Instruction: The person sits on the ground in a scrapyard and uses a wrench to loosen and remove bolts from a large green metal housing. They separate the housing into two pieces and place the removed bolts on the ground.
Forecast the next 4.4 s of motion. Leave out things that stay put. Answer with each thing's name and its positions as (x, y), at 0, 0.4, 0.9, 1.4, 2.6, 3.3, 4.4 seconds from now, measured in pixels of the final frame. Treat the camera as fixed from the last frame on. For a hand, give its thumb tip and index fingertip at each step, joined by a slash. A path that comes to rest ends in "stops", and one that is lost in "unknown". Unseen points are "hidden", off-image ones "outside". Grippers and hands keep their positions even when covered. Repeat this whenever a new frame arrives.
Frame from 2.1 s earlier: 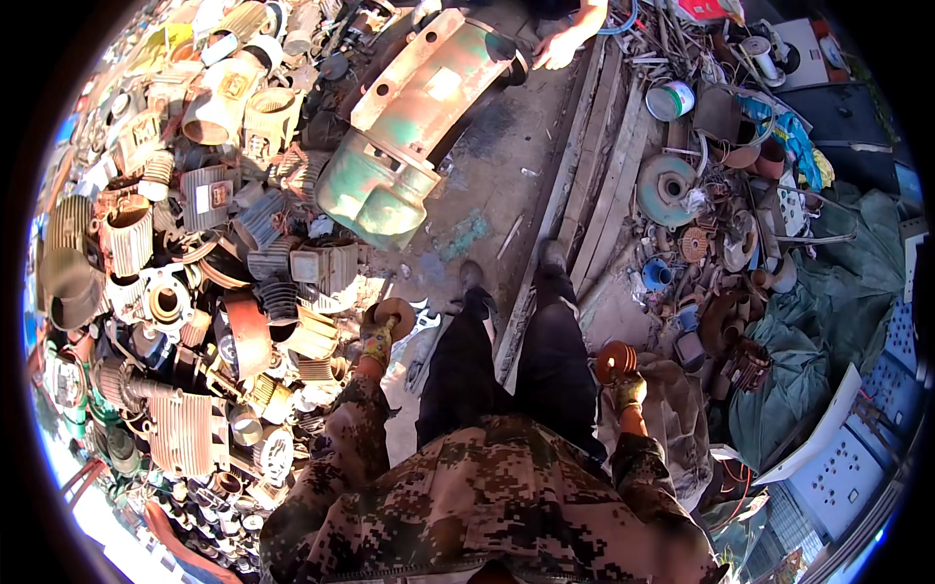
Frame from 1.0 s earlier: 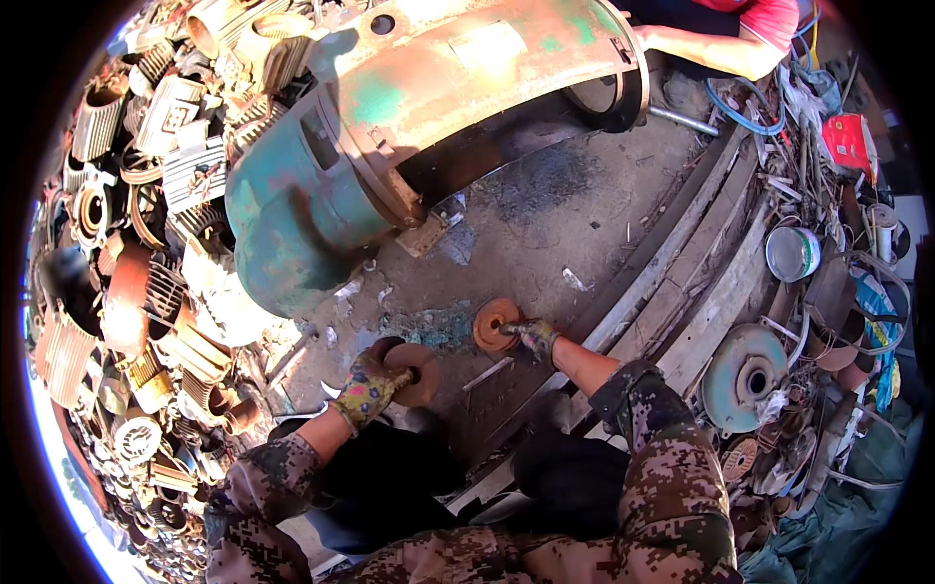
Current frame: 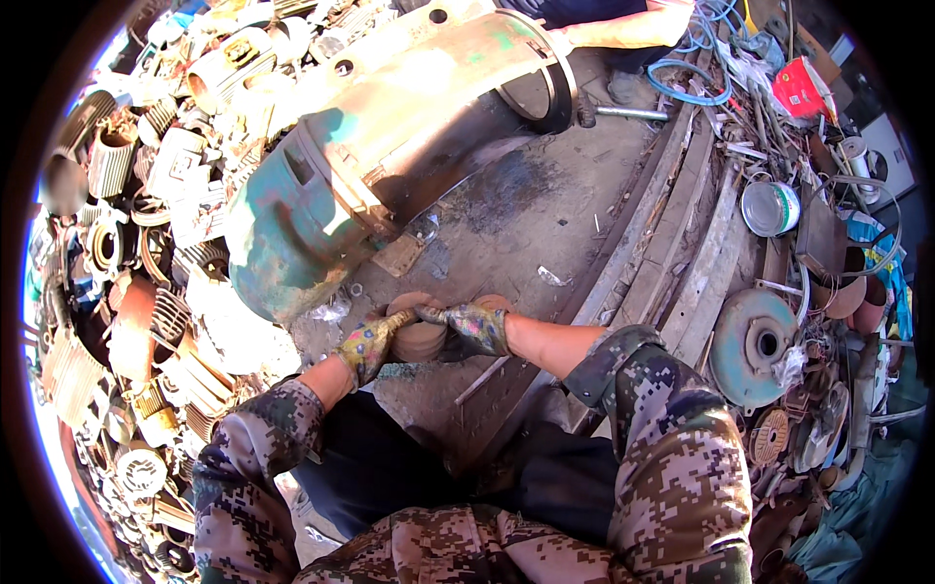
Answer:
brown grooved metal pulley: (418, 330) (421, 333) (425, 337) (422, 336) (412, 327) (511, 259) (516, 188)
left hand: (412, 309)/(421, 306) (408, 300)/(431, 302) (408, 303)/(434, 305) (405, 303)/(427, 308) (416, 302)/(412, 306) (289, 278)/(261, 243) (311, 282)/(269, 236)
right hand: (424, 305)/(416, 327) (422, 308)/(418, 329) (399, 307)/(409, 327) (437, 307)/(443, 327) (410, 343)/(412, 299) (507, 278)/(523, 242) (524, 218)/(520, 214)

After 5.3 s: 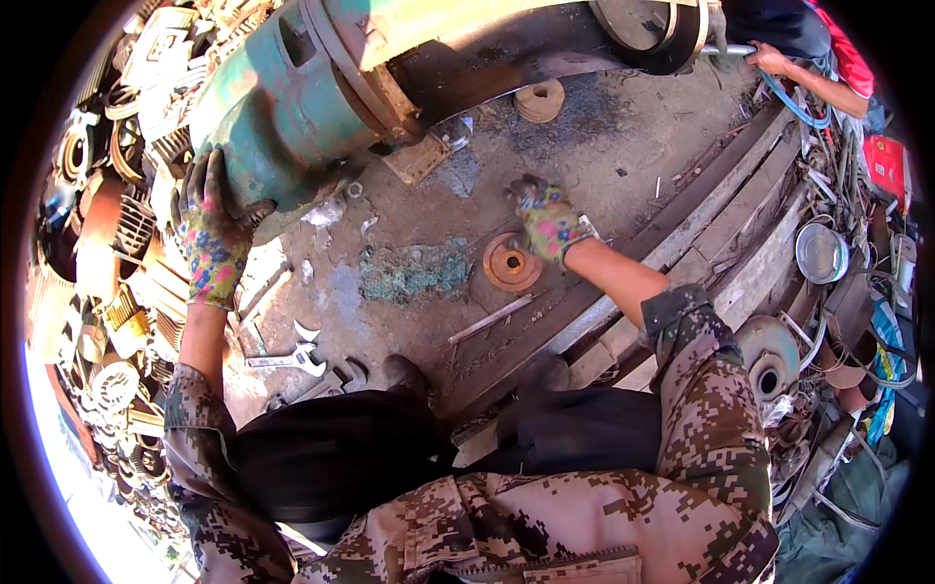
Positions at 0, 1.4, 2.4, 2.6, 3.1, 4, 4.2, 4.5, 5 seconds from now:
rusty orange metal pulley: (513, 261) (633, 190) (602, 89) stops
large rusty green metal housing: (424, 51) (448, 33) (439, 33) (449, 31) (440, 24) (440, 27) (433, 27) (440, 33) (438, 37)
left hand: (265, 204)/(217, 147) (269, 208)/(227, 149) (266, 218)/(207, 162) (269, 214)/(213, 160) (259, 210)/(214, 152) (271, 206)/(221, 153) (266, 206)/(217, 153) (271, 204)/(223, 151) (263, 147)/(230, 119)
right hand: (512, 227)/(512, 196) (602, 208)/(645, 191) (593, 119)/(598, 103) (592, 134)/(594, 122) (585, 162)/(581, 151) (560, 189)/(557, 178) (558, 188)/(555, 178) (567, 193)/(562, 180) (572, 240)/(568, 226)

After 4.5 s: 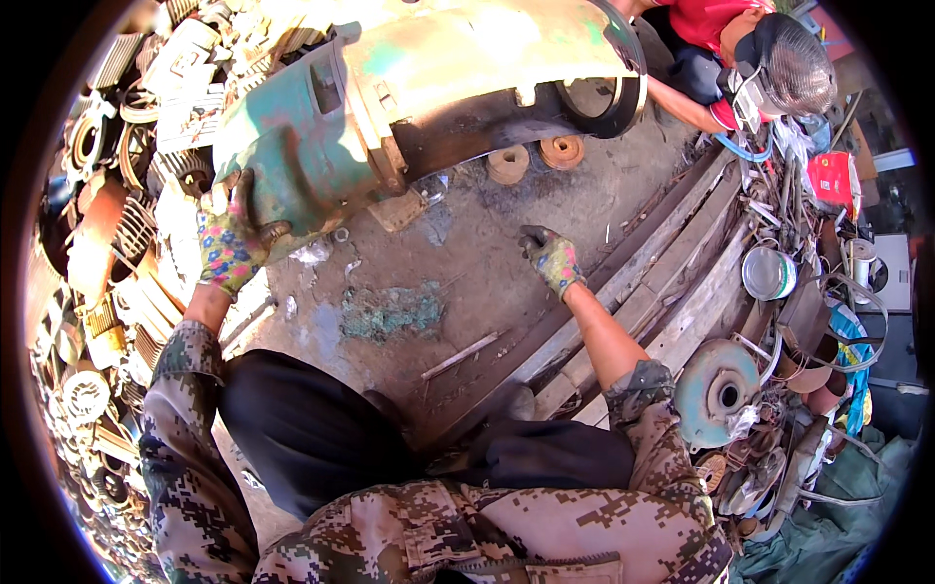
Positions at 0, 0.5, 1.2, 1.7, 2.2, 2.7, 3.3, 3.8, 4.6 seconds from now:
large rusty green metal housing: (430, 96) (414, 100) (416, 102) (419, 100) (395, 95) (381, 109) (375, 120) (377, 123) (385, 124)
left hand: (277, 227)/(244, 169) (279, 173)/(253, 143) (277, 172)/(259, 137) (279, 181)/(258, 140) (290, 186)/(271, 136) (279, 197)/(264, 145) (282, 189)/(261, 142) (282, 193)/(257, 144) (277, 192)/(253, 145)
right hand: (528, 241)/(525, 230) (533, 278)/(530, 267) (509, 266)/(503, 254) (538, 203)/(532, 189) outside outside outside outside outside

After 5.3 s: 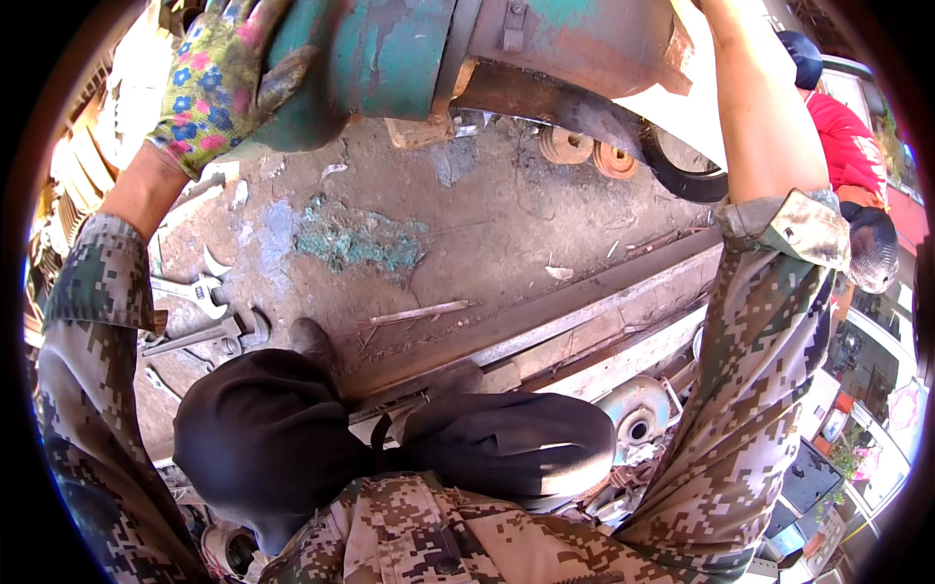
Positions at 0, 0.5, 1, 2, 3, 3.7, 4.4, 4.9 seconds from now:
large rusty green metal housing: (494, 44) (493, 47) (485, 49) (542, 56) (560, 54) (564, 49) (559, 26) (549, 29)
left hand: (296, 46)/outside (301, 48)/outside (295, 59)/outside (291, 51)/outside (285, 45)/outside (273, 34)/outside (259, 39)/outside (264, 38)/outside
right hand: outside outside outside (664, 266)/(619, 223) (443, 275)/(441, 261) (409, 282)/(409, 262) (409, 280)/(406, 259) (415, 286)/(410, 263)

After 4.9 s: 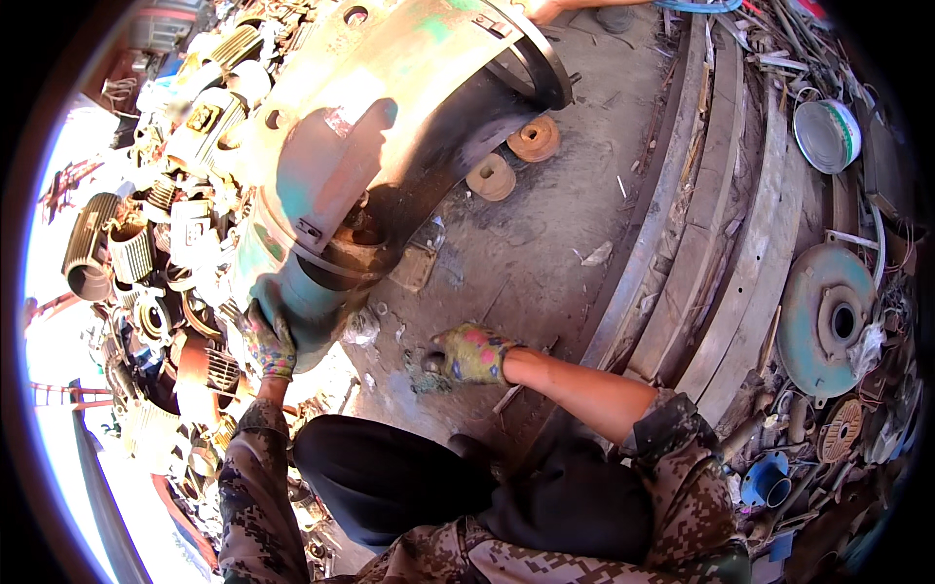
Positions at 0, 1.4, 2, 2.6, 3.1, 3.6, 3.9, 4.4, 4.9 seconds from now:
large rusty green metal housing: (377, 161) (358, 185) (380, 178) (363, 182) (374, 179) (382, 174) (387, 177) (374, 176) (374, 179)
left hand: (278, 313)/(252, 297) (284, 300)/(257, 291) (260, 281)/(254, 295) (254, 287)/(275, 298) (256, 291)/(273, 305) (262, 296)/(276, 305) (261, 290)/(282, 305) (261, 299)/(277, 312) (261, 300)/(262, 320)
right hand: (429, 366)/(434, 355) (470, 387)/(472, 379) (530, 416)/(541, 406) (523, 417)/(528, 408) (544, 436)/(539, 428) (545, 439)/(541, 430) (538, 438)/(537, 428) stops

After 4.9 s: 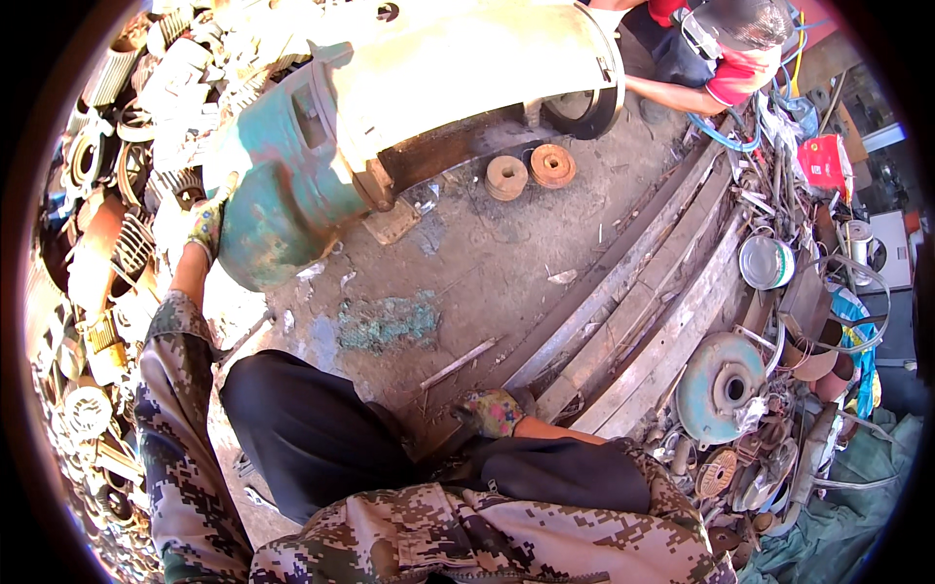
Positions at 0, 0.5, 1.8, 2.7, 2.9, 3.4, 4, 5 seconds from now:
rusty orange metal pulley: (552, 165) (552, 165) (552, 165) (538, 150) stops
large rusty green metal housing: (415, 120) (418, 123) (402, 134) (408, 140) (405, 138) (408, 124) stops
left hand: (234, 177)/(213, 202) (233, 181)/(224, 187) (218, 198)/(203, 199) (216, 193)/(206, 210) (217, 193)/(203, 205) (222, 185)/(213, 203) (217, 190)/(205, 197) (227, 188)/(215, 203)
right hand: (459, 417)/(456, 409) (505, 266)/(506, 257) (487, 198)/(489, 180) (536, 176)/(536, 160) (545, 195)/(546, 175) (547, 210)/(549, 195) (545, 177)/(549, 158) (504, 263)/(498, 248)

